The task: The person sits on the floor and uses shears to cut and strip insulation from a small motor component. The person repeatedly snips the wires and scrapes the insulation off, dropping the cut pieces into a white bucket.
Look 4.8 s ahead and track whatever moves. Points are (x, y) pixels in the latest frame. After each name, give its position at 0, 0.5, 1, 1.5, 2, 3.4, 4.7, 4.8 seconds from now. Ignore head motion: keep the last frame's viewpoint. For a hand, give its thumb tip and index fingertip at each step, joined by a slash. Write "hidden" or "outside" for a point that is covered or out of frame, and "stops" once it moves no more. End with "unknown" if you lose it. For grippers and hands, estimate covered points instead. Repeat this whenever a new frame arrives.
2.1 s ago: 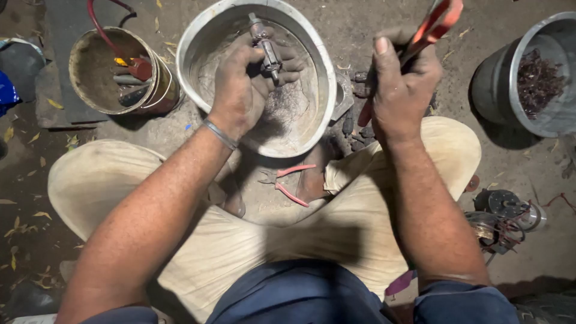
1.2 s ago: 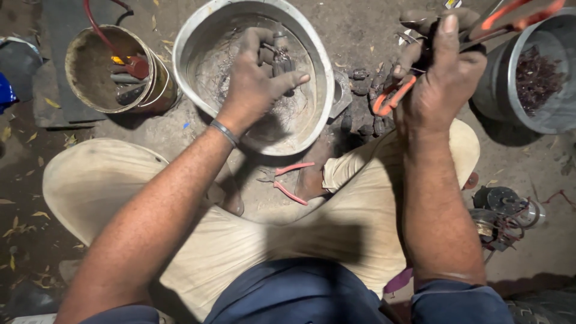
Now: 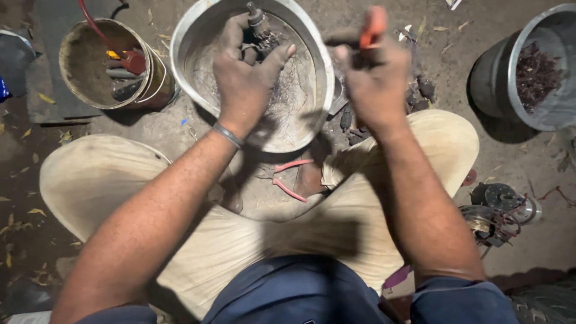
small metal motor armature: (263, 34) (254, 34) (272, 48) (258, 45) (265, 38) (300, 58) stops
orange-handled scissors: (369, 45) (318, 65) (371, 47) (381, 44) (417, 38) (387, 61) stops
left hand: (291, 47)/(264, 26) (274, 34)/(264, 25) (260, 47)/(285, 25) (253, 31)/(258, 24) (269, 42)/(274, 13) (295, 78)/(296, 28) (316, 93)/(303, 32) (319, 93)/(304, 29)
right hand: (335, 49)/(335, 38) (303, 64)/(309, 64) (342, 37)/(344, 41) (344, 35)/(351, 40) (418, 7)/(384, 19) (334, 60)/(338, 51) (341, 61)/(341, 58) (344, 60)/(342, 58)

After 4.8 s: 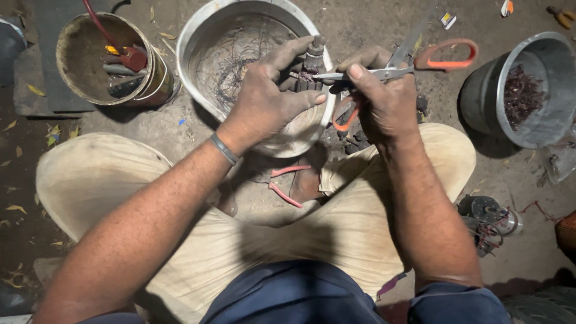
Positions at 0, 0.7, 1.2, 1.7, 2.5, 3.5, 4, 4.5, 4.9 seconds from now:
small metal motor armature: (311, 67) (309, 65) (308, 68) (310, 67) (300, 66) (296, 68) (315, 78) (323, 81) (313, 77)
orange-handled scissors: (392, 72) (450, 69) (398, 82) (397, 81) (375, 77) (375, 74) (383, 65) (381, 63) (377, 62)
left hand: (326, 101)/(315, 38) (309, 94)/(305, 42) (318, 92)/(307, 45) (318, 90)/(311, 45) (316, 92)/(298, 52) (317, 89)/(293, 51) (307, 88)/(309, 52) (312, 96)/(324, 63) (303, 89)/(311, 55)
right hand: (352, 71)/(350, 68) (427, 41)/(403, 44) (355, 76)/(352, 70) (353, 75)/(352, 71) (338, 69)/(333, 64) (336, 70)/(334, 70) (362, 52)/(347, 68) (367, 48)/(349, 73) (364, 50)/(350, 80)

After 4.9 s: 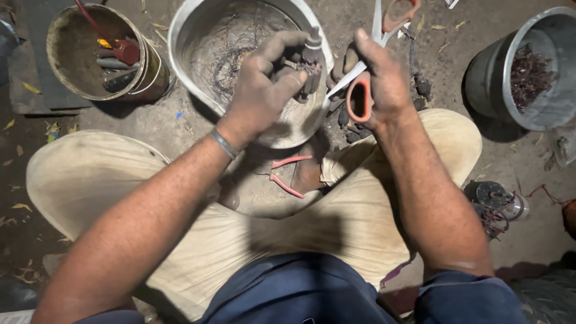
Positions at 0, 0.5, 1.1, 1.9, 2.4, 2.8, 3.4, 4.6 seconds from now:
small metal motor armature: (310, 63) (297, 49) (274, 52) (288, 62) (258, 24) (310, 13) (320, 34) (276, 41)
orange-handled scissors: (376, 45) (355, 58) (387, 51) (438, 46) (445, 43) (383, 30) (400, 22) (360, 50)
left hand: (300, 76)/(307, 40) (296, 60)/(292, 29) (275, 42)/(287, 30) (311, 80)/(283, 47) (276, 31)/(256, 11) (335, 23)/(305, 4) (306, 3)/(317, 15) (298, 48)/(275, 22)
right hand: (362, 33)/(348, 66) (308, 73)/(313, 61) (339, 61)/(343, 55) (394, 28)/(396, 24) (396, 32)/(402, 13) (341, 38)/(338, 31) (367, 23)/(370, 36) (312, 59)/(313, 45)

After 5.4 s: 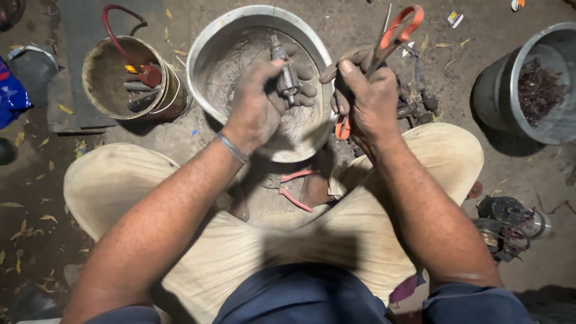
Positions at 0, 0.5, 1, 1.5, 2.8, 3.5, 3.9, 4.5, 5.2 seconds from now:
small metal motor armature: (284, 70) (321, 100) (292, 62) (291, 70) (304, 91) (299, 91) (297, 82) (307, 89) (266, 52)
orange-handled scissors: (373, 65) (398, 61) (426, 52) (361, 64) (418, 51) (351, 73) (360, 72) (387, 63) (429, 52)
left hand: (277, 65)/(294, 50) (329, 119)/(325, 87) (306, 60)/(288, 47) (315, 72)/(283, 47) (302, 91)/(316, 74) (289, 85)/(309, 65) (291, 78)/(309, 55) (331, 107)/(304, 65) (258, 41)/(257, 29)
right hand: (346, 64)/(343, 65) (373, 52)/(370, 60) (409, 36)/(405, 45) (327, 73)/(325, 67) (389, 46)/(384, 51) (317, 85)/(319, 77) (326, 80)/(322, 77) (350, 66)/(354, 65) (406, 42)/(408, 51)

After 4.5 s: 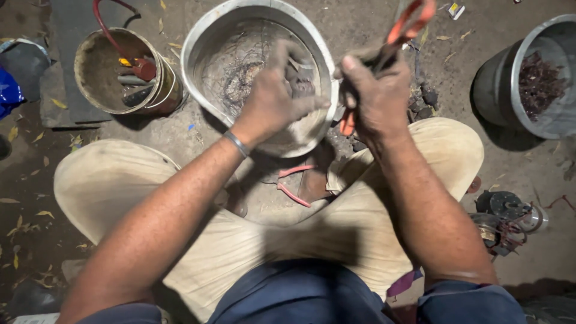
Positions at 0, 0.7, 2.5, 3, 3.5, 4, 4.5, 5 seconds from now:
small metal motor armature: (303, 83) (262, 44) hidden hidden hidden hidden hidden hidden
orange-handled scissors: (385, 56) (428, 44) (418, 58) (433, 73) (417, 65) (391, 70) (376, 37) (380, 5)
left hand: (328, 101)/(301, 58) (253, 32)/(252, 20) unknown
right hand: (348, 59)/(352, 58) (405, 34)/(407, 43) (406, 77)/(420, 44) (423, 86)/(447, 54) (408, 77)/(423, 53) (375, 74)/(388, 52) (359, 49)/(369, 33) (373, 27)/(385, 32)

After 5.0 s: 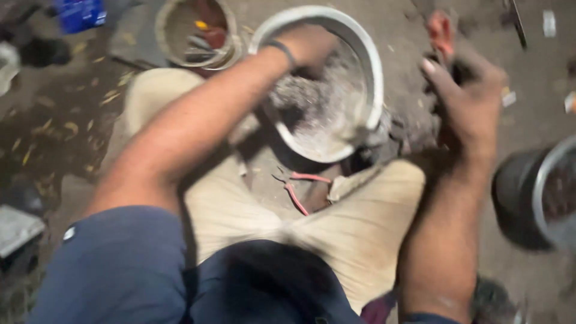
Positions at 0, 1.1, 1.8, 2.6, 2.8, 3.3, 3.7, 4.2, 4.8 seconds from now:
small metal motor armature: hidden hidden (334, 39) (325, 60) (331, 63) (330, 62) (333, 61) (331, 61) (333, 74)
orange-handled scissors: (443, 54) (521, 61) (421, 101) (403, 88) (402, 100) (399, 96) (402, 98) (408, 89) (404, 86)
left hand: (317, 75)/(330, 61) (382, 67)/(393, 44) (334, 66)/(363, 18) (332, 89)/(345, 36) (338, 94)/(350, 39) (338, 90)/(351, 36) (330, 88)/(350, 34) (334, 88)/(348, 30) (330, 101)/(352, 47)
right hand: (429, 70)/(438, 79) (491, 52)/(485, 66) (381, 76)/(390, 66) (358, 73)/(363, 65) (362, 81)/(368, 71) (363, 82)/(369, 71) (367, 80)/(373, 71) (372, 75)/(368, 73) (378, 73)/(369, 77)

